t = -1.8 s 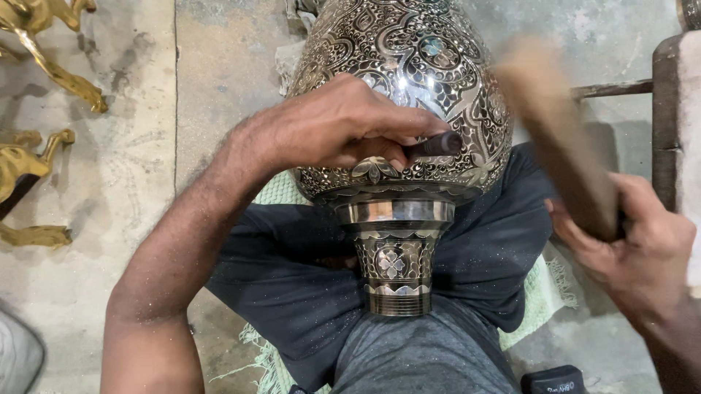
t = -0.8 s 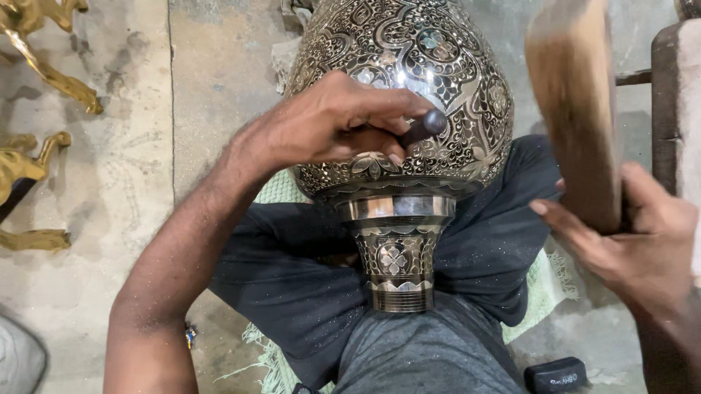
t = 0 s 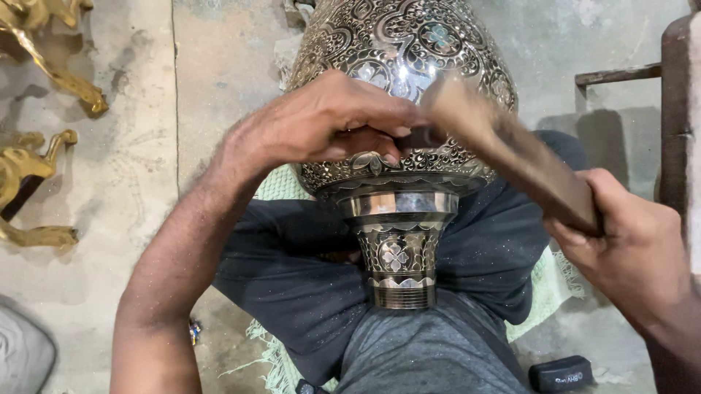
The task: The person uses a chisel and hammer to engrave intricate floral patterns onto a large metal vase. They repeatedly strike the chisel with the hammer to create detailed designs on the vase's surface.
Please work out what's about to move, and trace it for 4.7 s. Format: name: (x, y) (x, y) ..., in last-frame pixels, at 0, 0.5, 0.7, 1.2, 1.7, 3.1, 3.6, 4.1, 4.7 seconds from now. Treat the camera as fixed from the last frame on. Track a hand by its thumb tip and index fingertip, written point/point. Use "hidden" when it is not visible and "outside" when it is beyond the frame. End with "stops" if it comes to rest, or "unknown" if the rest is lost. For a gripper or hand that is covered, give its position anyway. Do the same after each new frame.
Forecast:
dark metal chisel: (422, 138) (430, 130) (430, 138) (415, 145) hidden (420, 114) (413, 117) (278, 117) (285, 139)
flat wooden mallet stick: (515, 156) (500, 117) (489, 134) (463, 129) (450, 141) (492, 78) (554, 50) (527, 35) (447, 22)
left hand: (392, 147)/(428, 125) (399, 142)/(441, 113) (398, 136)/(440, 122) (395, 145)/(417, 136) (364, 147)/(385, 143) (374, 119)/(416, 96) (370, 131)/(416, 94) (315, 139)/(281, 105) (316, 145)/(286, 128)
right hand: (553, 213)/(568, 185) (550, 188)/(560, 170) (555, 194)/(564, 169) (546, 193)/(556, 157) (541, 200)/(550, 173) (530, 135)/(537, 118) (532, 122)/(549, 99) (567, 110)/(587, 91) (501, 48)/(504, 17)

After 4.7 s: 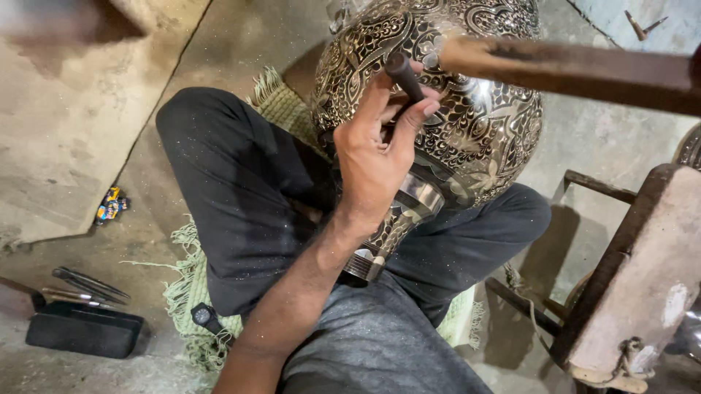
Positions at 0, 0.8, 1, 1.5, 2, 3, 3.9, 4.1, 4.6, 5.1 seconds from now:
dark metal chisel: (407, 82) (406, 93) (418, 97) (434, 16) (520, 123) (520, 131) (518, 134) (515, 136) (517, 126) (505, 129)
flat wooden mallet stick: (575, 71) (451, 43) (477, 56) (581, 56) (568, 191) (700, 141) (654, 137) (698, 147) (574, 121) (566, 128)
left hand: (430, 104)/(417, 72) (419, 98)/(415, 80) (430, 105)/(418, 82) (446, 58)/(451, 1) (485, 145)/(537, 120) (488, 146)/(531, 119) (483, 144)/(531, 122) (479, 144)/(525, 123) (488, 132)/(533, 113) (477, 139)/(518, 119)
right hand: (604, 116)/(623, 93) (603, 52)/(592, 38) (613, 48)/(600, 20) (611, 140)/(649, 130) (568, 260)/(598, 201) (591, 202)/(635, 163) (606, 187)/(653, 139) (607, 183)/(640, 161) (588, 197)/(626, 137) (583, 202)/(622, 144)

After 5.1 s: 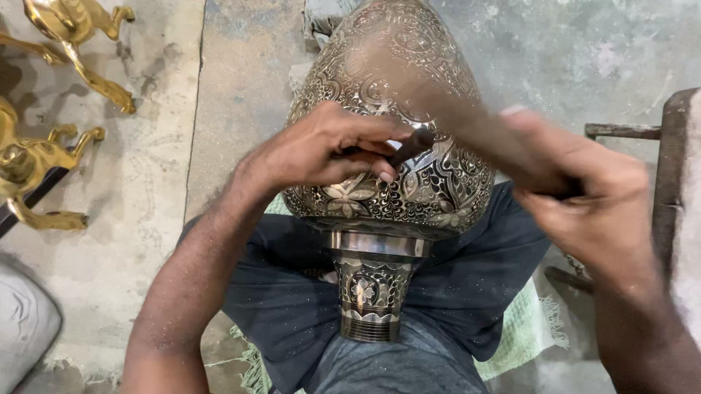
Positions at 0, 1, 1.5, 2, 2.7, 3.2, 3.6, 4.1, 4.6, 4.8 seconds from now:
dark metal chisel: (411, 148) (410, 155) (415, 159) (421, 154) (416, 160) (422, 160) (419, 166) (422, 164) (378, 95) (352, 81)
flat wooden mallet stick: (471, 123) (454, 126) (472, 142) (606, 137) (473, 137) (494, 119) (452, 135) (494, 132) (522, 140) (506, 146)
left hand: (391, 166)/(416, 136) (394, 166)/(420, 142) (392, 174)/(415, 156) (394, 165)/(423, 139) (399, 173)/(418, 153) (393, 168)/(425, 145) (390, 177)/(409, 159) (396, 177)/(426, 156) (368, 123)/(385, 75) (353, 122)/(361, 75)
right hand: (524, 186)/(525, 123) (535, 165)/(530, 122) (528, 189)/(535, 150) (506, 191)/(533, 180) (544, 180)/(542, 161) (536, 173)/(548, 155) (534, 171)/(530, 151) (525, 167)/(536, 168) (517, 201)/(544, 190) (507, 213)/(539, 195)

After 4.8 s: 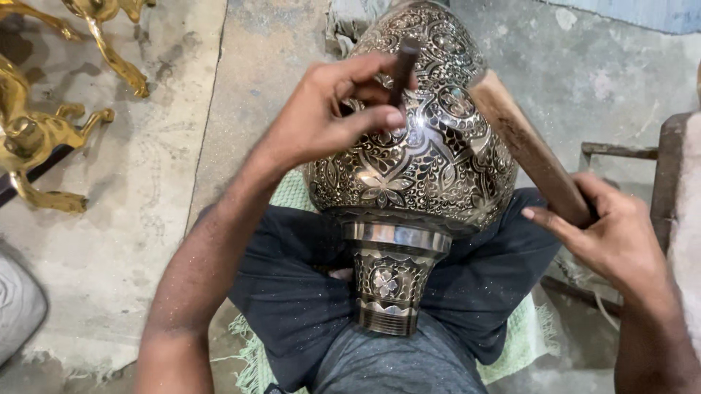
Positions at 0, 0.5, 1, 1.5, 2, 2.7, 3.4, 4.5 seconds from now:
dark metal chisel: (402, 74) (470, 122) (474, 144) (478, 150) (477, 149) (469, 147) (474, 136) (464, 149)
flat wooden mallet stick: (531, 150) (528, 158) (519, 156) (560, 141) (545, 142) (539, 154) (518, 165) (512, 139)
left hand: (398, 114)/(411, 70) (449, 152)/(481, 111) (447, 156)/(476, 133) (455, 167)/(484, 139) (453, 170)/(478, 145) (448, 165)/(468, 148) (447, 158)/(479, 129) (445, 148)/(476, 139)
right hand: (532, 214)/(562, 199) (537, 216)/(560, 187) (541, 209)/(554, 165) (559, 206)/(585, 158) (566, 193)/(590, 149) (569, 203)/(575, 157) (534, 220)/(547, 175) (545, 184)/(555, 151)

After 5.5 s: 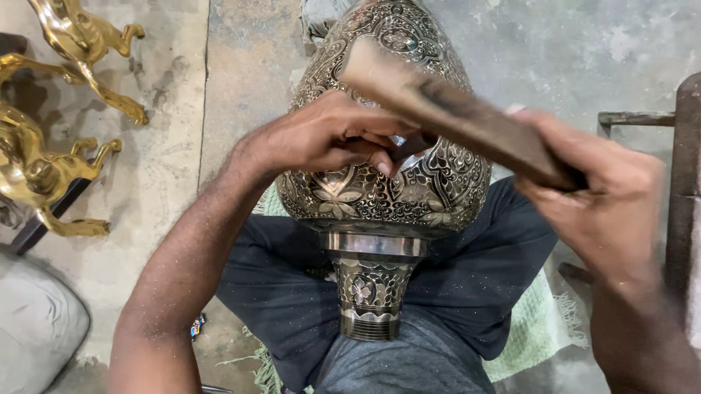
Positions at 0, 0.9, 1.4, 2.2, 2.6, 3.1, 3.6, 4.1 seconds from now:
dark metal chisel: (412, 147) (414, 138) (402, 136) (398, 146) (397, 150) (400, 149) (405, 130) (394, 132)
flat wooden mallet stick: (460, 115) (487, 117) (469, 112) (434, 116) (424, 116) (513, 95) (599, 94) (464, 108)
left hand: (389, 157)/(418, 148) (393, 160)/(426, 132) (383, 152)/(405, 118) (387, 162)/(401, 146) (382, 167)/(400, 142) (379, 168)/(404, 135) (387, 159)/(407, 116) (382, 156)/(401, 121)
right hand: (519, 156)/(523, 117) (522, 169)/(533, 136) (534, 163)/(542, 153) (519, 148)/(531, 146) (502, 141)/(506, 130) (519, 148)/(529, 126) (521, 135)/(534, 126) (542, 162)/(544, 134)

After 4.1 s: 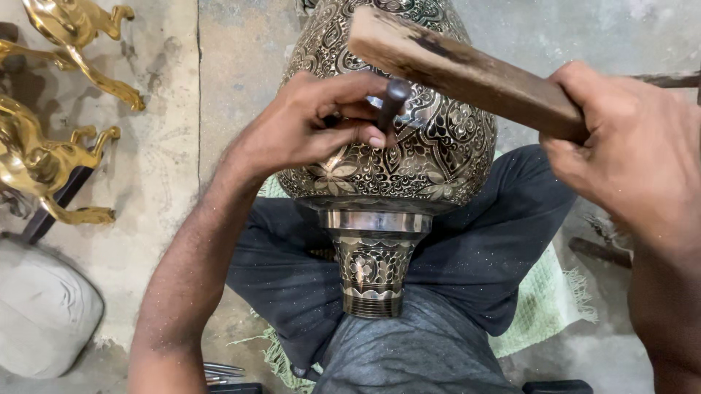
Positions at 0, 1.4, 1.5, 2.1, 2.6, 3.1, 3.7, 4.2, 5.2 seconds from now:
dark metal chisel: (391, 105) (379, 119) (380, 124) (384, 125) (383, 123) (386, 120) (378, 122) (178, 211) (213, 83)
flat wooden mallet stick: (469, 76) (407, 74) (405, 76) (421, 50) (424, 88) (506, 21) (450, 89) (552, 78) (498, 120)
left hand: (379, 132)/(397, 93) (367, 140)/(380, 104) (366, 139)/(381, 109) (365, 141)/(386, 112) (369, 138)/(388, 123) (372, 145)/(388, 109) (370, 144)/(386, 119) (199, 223)/(180, 204) (233, 115)/(214, 71)
right hand: (557, 131)/(558, 99) (519, 108)/(526, 85) (518, 99)/(526, 87) (509, 102)/(518, 81) (543, 101)/(538, 87) (549, 98)/(556, 71) (544, 115)/(539, 89) (554, 128)/(570, 109) (511, 175)/(521, 141)

